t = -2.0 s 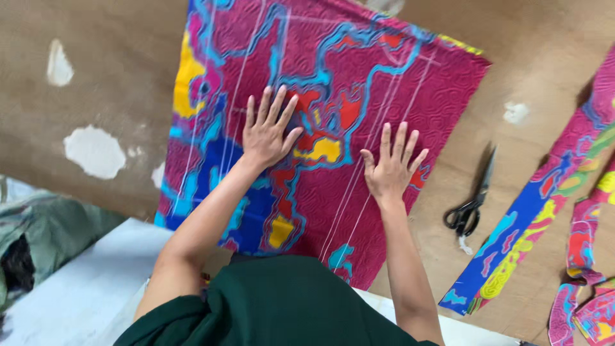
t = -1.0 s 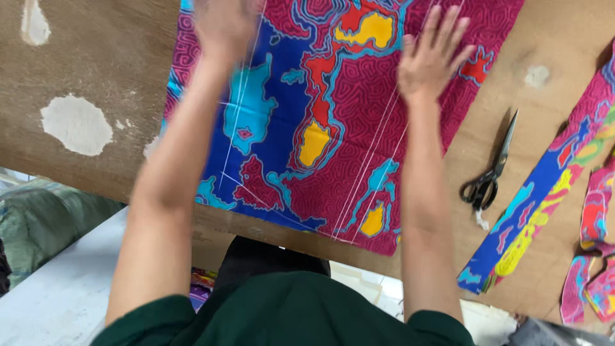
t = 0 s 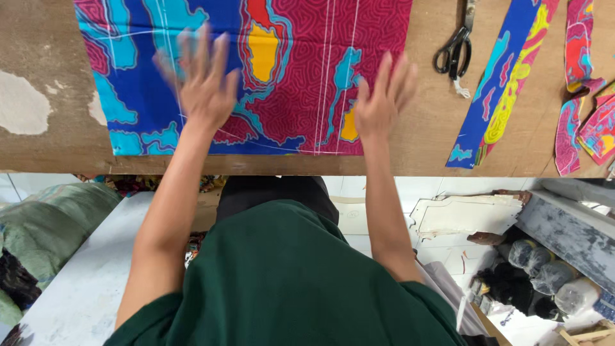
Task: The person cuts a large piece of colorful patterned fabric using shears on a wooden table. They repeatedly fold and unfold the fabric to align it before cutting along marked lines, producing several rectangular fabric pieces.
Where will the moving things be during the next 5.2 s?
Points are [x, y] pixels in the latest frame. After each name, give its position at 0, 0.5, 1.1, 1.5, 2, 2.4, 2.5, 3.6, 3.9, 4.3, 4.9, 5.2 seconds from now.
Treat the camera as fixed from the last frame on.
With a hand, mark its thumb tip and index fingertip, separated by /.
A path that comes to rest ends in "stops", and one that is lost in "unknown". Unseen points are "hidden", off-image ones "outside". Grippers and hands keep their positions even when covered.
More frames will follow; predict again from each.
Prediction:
black tailor's shears: [461, 38] [461, 38] [438, 63] [409, 105] [372, 191] [374, 170] [367, 164] [373, 154] [360, 172] [341, 164] [343, 151] [344, 139]
large patterned fabric panel: [250, 67] [250, 67] [250, 67] [250, 67] [250, 67] [250, 13] [237, 11] [244, 45] stops
left hand: [231, 77]/[217, 44] [120, 127]/[88, 119] [314, 133]/[322, 105] [309, 128]/[318, 104] [251, 116]/[250, 97] [108, 117]/[93, 117] [109, 113]/[98, 112] [159, 113]/[146, 101] [286, 108]/[290, 87] [319, 115]/[332, 93] [319, 114]/[330, 91] [318, 112]/[326, 84]
right hand: [362, 82]/[389, 59] [379, 88]/[398, 69] [413, 92]/[421, 75] [387, 119]/[398, 115] [365, 188]/[357, 196] [373, 168]/[363, 177] [374, 159]/[364, 169] [370, 172]/[359, 180] [354, 196]/[340, 206] [325, 189]/[322, 200] [324, 184]/[324, 199] [322, 165]/[322, 180]

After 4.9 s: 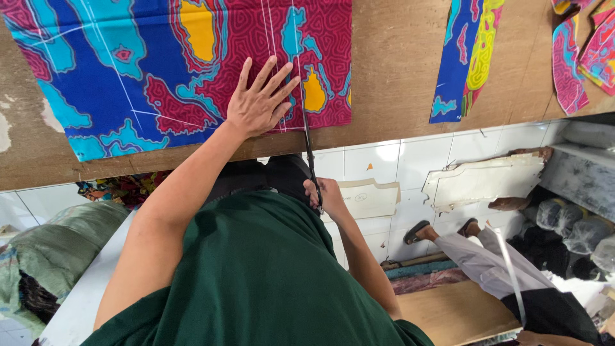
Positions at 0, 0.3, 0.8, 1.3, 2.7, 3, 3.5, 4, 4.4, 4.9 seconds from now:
black tailor's shears: [310, 156] [309, 143] [305, 122] [302, 80] outside outside outside outside outside outside
left hand: [290, 105]/[299, 78] [288, 104]/[292, 71] [286, 99]/[287, 62] [284, 98]/[283, 57] [269, 89]/[287, 72] [268, 79]/[286, 59] [267, 65]/[284, 44] stops
right hand: [305, 180]/[309, 194] [302, 160]/[305, 175] [298, 137]/[302, 154] [295, 95]/[298, 117] outside outside outside outside outside outside

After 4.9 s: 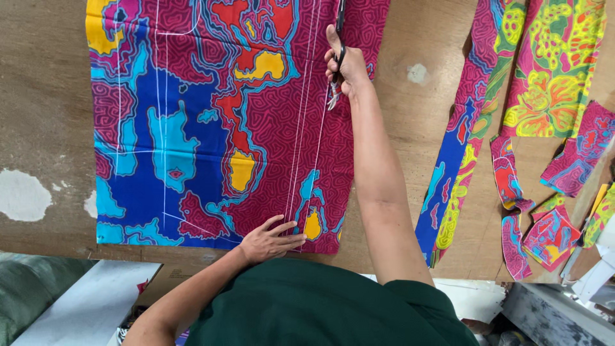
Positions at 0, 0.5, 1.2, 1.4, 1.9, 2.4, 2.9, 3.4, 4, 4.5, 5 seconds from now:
black tailor's shears: [340, 31] [359, 12] [326, 39] [329, 42] [371, 143] [266, 250] [229, 292] [199, 279] [192, 269] [188, 243] [179, 220]
large patterned fabric panel: [233, 115] [233, 115] [233, 115] [233, 115] [233, 115] [233, 115] [233, 115] [199, 207] [194, 200] [190, 196] [183, 185]
long magenta fabric strip: hidden hidden [345, 138] [343, 138] [222, 265] stops
left hand: [288, 254]/[306, 241] [290, 254]/[308, 241] [300, 239]/[316, 224] [317, 235]/[331, 212] [273, 227]/[279, 216] [202, 232]/[205, 215] [168, 279]/[175, 266] [171, 252]/[176, 257] [170, 246]/[167, 256] stops
right hand: [333, 25]/[331, 57] outside/[349, 28] [327, 69]/[350, 67] [328, 69]/[350, 64] [359, 164]/[355, 168] [259, 270]/[265, 277] [220, 312]/[225, 320] [194, 297]/[195, 309] [183, 288]/[187, 303] [181, 261]/[185, 275] [171, 236]/[179, 251]

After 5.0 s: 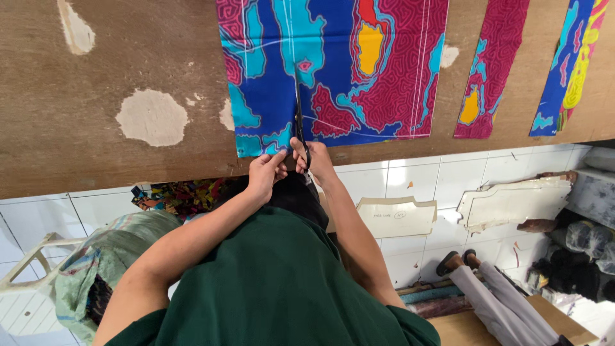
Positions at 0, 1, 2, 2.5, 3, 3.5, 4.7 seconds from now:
black tailor's shears: [300, 125] [299, 45] outside outside outside outside outside
large patterned fabric panel: [333, 69] [337, 49] [350, 1] outside outside stops
left hand: [283, 153]/[282, 163] [284, 149]/[281, 160] [284, 128]/[280, 140] [287, 127]/[285, 140] [302, 108]/[312, 81] [300, 108]/[311, 83] [299, 100]/[309, 73]
right hand: [296, 140]/[298, 158] [295, 60]/[297, 89] outside outside outside outside outside

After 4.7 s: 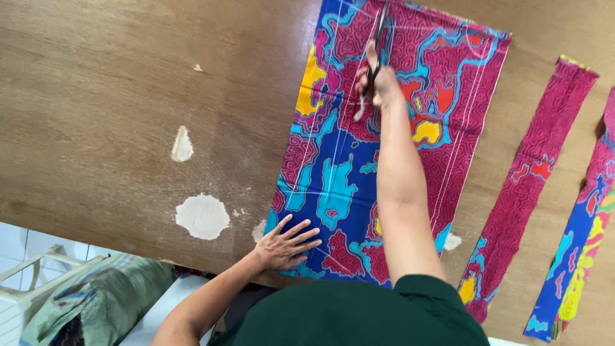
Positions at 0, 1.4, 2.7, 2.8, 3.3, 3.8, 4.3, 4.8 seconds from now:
black tailor's shears: [377, 50] [307, 227] [215, 236] [213, 234] [200, 227] [188, 225] [192, 223] [251, 207]
tapered multicolored fabric piece: hidden [203, 155] [63, 159] stops
left hand: [305, 260]/[320, 242] [171, 251]/[181, 243] [171, 235]/[155, 212] [174, 236]/[158, 213] [178, 241]/[159, 215] [182, 243]/[156, 217] [157, 237]/[154, 227] [100, 249]/[100, 249]
right hand: [372, 46]/[362, 75] [301, 243]/[304, 255] [218, 253]/[235, 258] [217, 251]/[233, 256] [201, 245]/[218, 249] [186, 241]/[205, 246] [192, 242]/[211, 245] [249, 230]/[261, 236]

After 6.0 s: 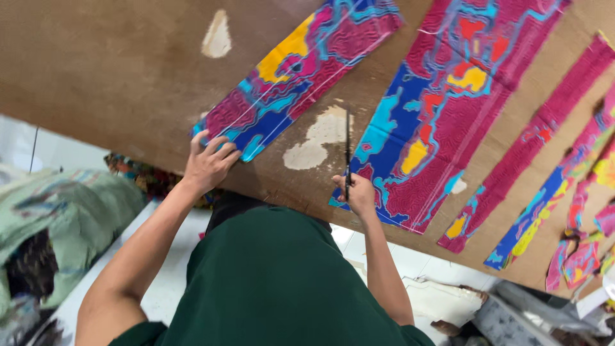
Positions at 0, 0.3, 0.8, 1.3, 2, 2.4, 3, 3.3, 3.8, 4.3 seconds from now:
black tailor's shears: [348, 158] [351, 160] [348, 160] [334, 157] [340, 139] [340, 126] [338, 96] [380, 117] [371, 152] [359, 152]
tapered multicolored fabric piece: [298, 72] [244, 96] [233, 105] [255, 95] [255, 95] [255, 95] [255, 95] [241, 91] [310, 21] [327, 20]
small blue, yellow and magenta fabric scrap: hidden hidden hidden hidden hidden hidden [352, 73] [382, 76] [405, 80] [405, 80]
left hand: [228, 159]/[236, 153] [152, 167]/[162, 149] [284, 116]/[294, 89] [333, 92]/[343, 64] [332, 88]/[341, 58] [330, 87]/[339, 54] [326, 84]/[331, 47] [306, 111]/[322, 86] outside [327, 81]/[333, 45]
right hand: [335, 177]/[338, 187] [338, 183]/[341, 191] [337, 179]/[337, 188] [331, 179]/[329, 191] [332, 156]/[334, 172] [332, 140]/[332, 157] [330, 112]/[333, 130] [358, 133]/[362, 147] [354, 166]/[353, 177] [342, 174]/[344, 187]

